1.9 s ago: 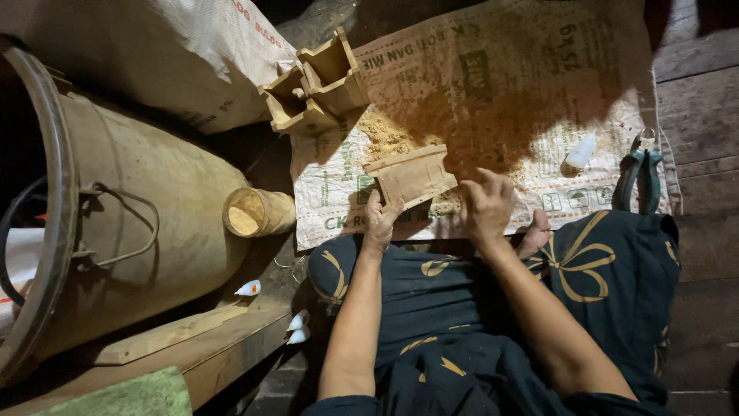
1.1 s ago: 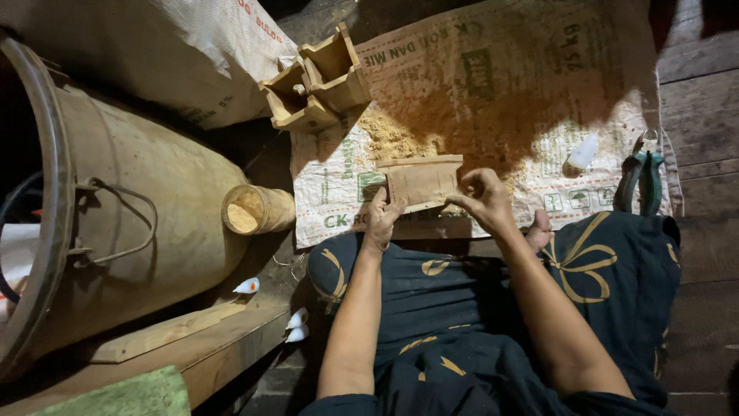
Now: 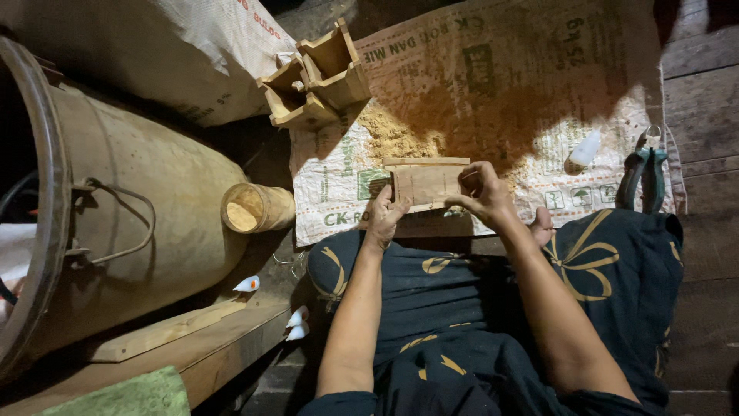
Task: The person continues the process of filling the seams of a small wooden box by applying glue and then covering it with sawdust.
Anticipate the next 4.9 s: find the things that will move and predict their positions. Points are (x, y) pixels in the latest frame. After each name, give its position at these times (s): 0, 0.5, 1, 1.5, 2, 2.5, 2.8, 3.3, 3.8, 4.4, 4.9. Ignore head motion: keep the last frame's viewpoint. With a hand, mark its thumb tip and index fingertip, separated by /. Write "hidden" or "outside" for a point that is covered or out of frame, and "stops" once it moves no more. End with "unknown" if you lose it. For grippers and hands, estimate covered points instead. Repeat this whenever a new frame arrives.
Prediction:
left hand: (403, 200)/(396, 187) (406, 201)/(388, 185) (404, 184)/(402, 172) (398, 194)/(394, 180) (400, 190)/(409, 180) (396, 191)/(402, 184) (398, 195)/(400, 182) (388, 190)/(393, 182) (380, 194)/(390, 181) (389, 194)/(401, 183) (375, 190)/(387, 181)
right hand: (446, 202)/(466, 175) (434, 206)/(457, 172) (473, 172)/(473, 175) (482, 180)/(486, 180) (445, 203)/(449, 177) (441, 202)/(451, 176) (436, 214)/(438, 181) (453, 179)/(462, 174) (488, 194)/(491, 195) (424, 206)/(429, 198) (464, 173)/(471, 172)

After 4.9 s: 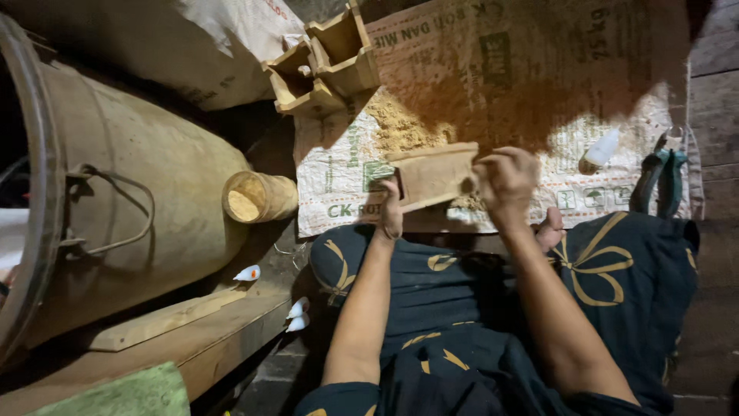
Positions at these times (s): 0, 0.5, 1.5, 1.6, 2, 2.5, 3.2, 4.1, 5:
left hand: (381, 179)/(393, 170) (377, 181)/(386, 166) (386, 185)/(401, 171) (387, 186)/(401, 171) (388, 186)/(406, 173) (388, 178)/(412, 164) (389, 184)/(401, 172) stops
right hand: (476, 165)/(484, 165) (507, 185)/(501, 169) (435, 202)/(436, 202) (426, 204)/(431, 199) (427, 202)/(432, 187) (428, 197)/(434, 189) (437, 191)/(456, 179) (439, 197)/(436, 192) (494, 160)/(496, 163)

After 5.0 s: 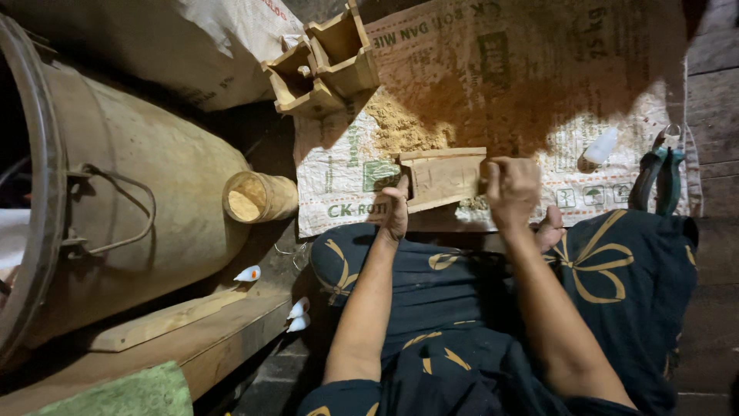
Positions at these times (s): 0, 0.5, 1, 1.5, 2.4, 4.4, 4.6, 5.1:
right hand: (493, 162)/(495, 164) (512, 190)/(515, 193) (419, 207)/(425, 202) (422, 204)/(430, 194) (493, 166)/(503, 163) (447, 188)/(472, 161) (448, 181)/(468, 159) (440, 197)/(438, 177)

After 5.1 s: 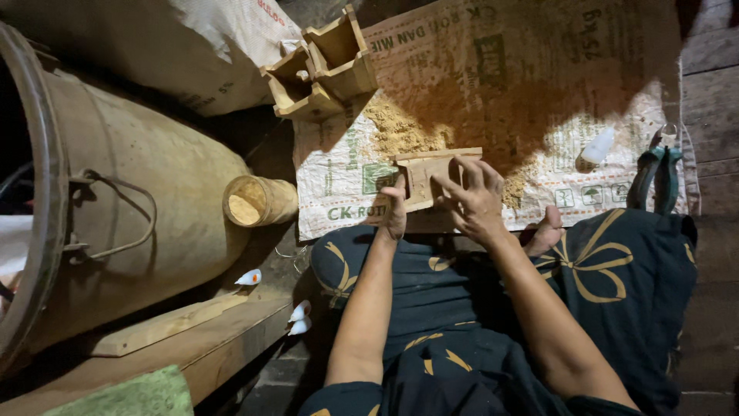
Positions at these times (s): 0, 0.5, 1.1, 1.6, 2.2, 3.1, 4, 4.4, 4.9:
right hand: (437, 198)/(435, 179) (434, 201)/(429, 196) (419, 200)/(426, 176) (418, 197)/(426, 172) (500, 183)/(504, 178) (423, 204)/(428, 202) (467, 164)/(475, 168) (436, 200)/(451, 182) (456, 182)/(467, 178)

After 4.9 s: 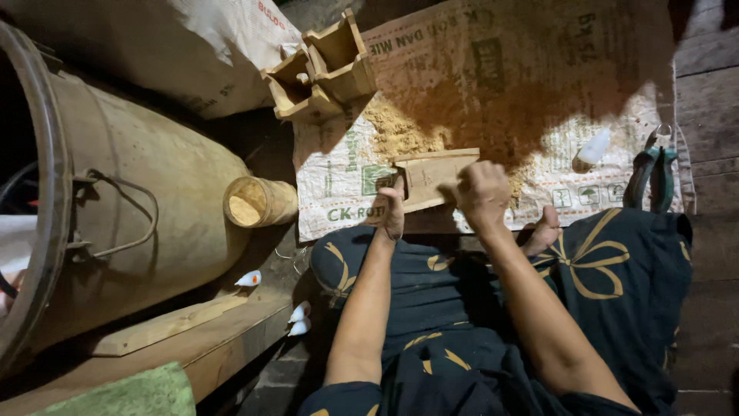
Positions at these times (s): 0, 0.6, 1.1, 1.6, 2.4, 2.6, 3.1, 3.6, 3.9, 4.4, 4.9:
small white glue bottle: (593, 147) (593, 147) (590, 145) (516, 194) (423, 227) (421, 228) (414, 227) stops
left hand: (385, 190)/(404, 176) (386, 198)/(395, 182) (387, 197)/(400, 177) (396, 201)/(403, 179) (396, 193)/(410, 171) (388, 194)/(406, 174) (388, 189)/(408, 165) (391, 193)/(408, 171) (394, 194)/(406, 177) (395, 190)/(407, 168) (390, 189)/(406, 168)
right hand: (453, 184)/(463, 180) (605, 149)/(628, 147) (576, 147)/(590, 146) (509, 200)/(523, 186) (434, 232)/(430, 219) (433, 232)/(426, 220) (427, 230)/(421, 224) stops

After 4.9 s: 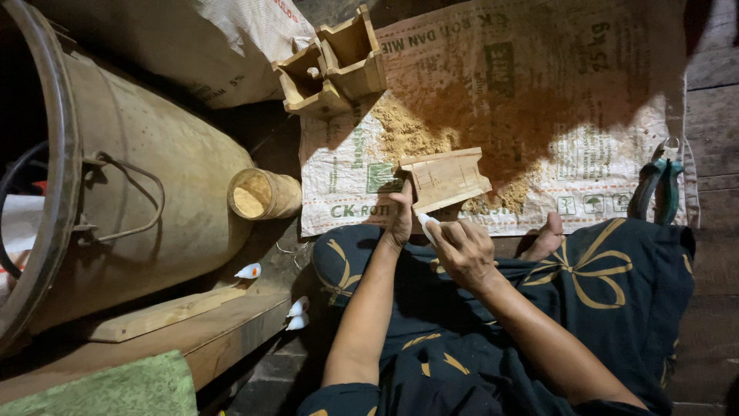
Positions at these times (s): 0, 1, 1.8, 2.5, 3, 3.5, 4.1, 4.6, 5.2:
small wooden box: (446, 179) (445, 179) (445, 179) (444, 179) (445, 180) (446, 179) (447, 178) (447, 171) (409, 142)
small white glue bottle: (428, 225) (440, 222) (454, 218) (466, 212) (475, 208) (486, 205) (504, 197) (624, 172) (606, 146)
left hand: (399, 187)/(415, 166) (405, 191)/(416, 170) (402, 195)/(412, 177) (401, 194)/(411, 173) (403, 198)/(407, 176) (405, 195)/(417, 173) (420, 205)/(413, 178) (444, 196)/(417, 160) (419, 177)/(425, 142)
right hand: (435, 231)/(427, 226) (443, 224)/(437, 221) (459, 222)/(450, 216) (469, 218)/(463, 210) (480, 215)/(475, 208) (490, 211)/(488, 202) (507, 200)/(507, 198) (610, 172)/(630, 159) (594, 148)/(606, 141)

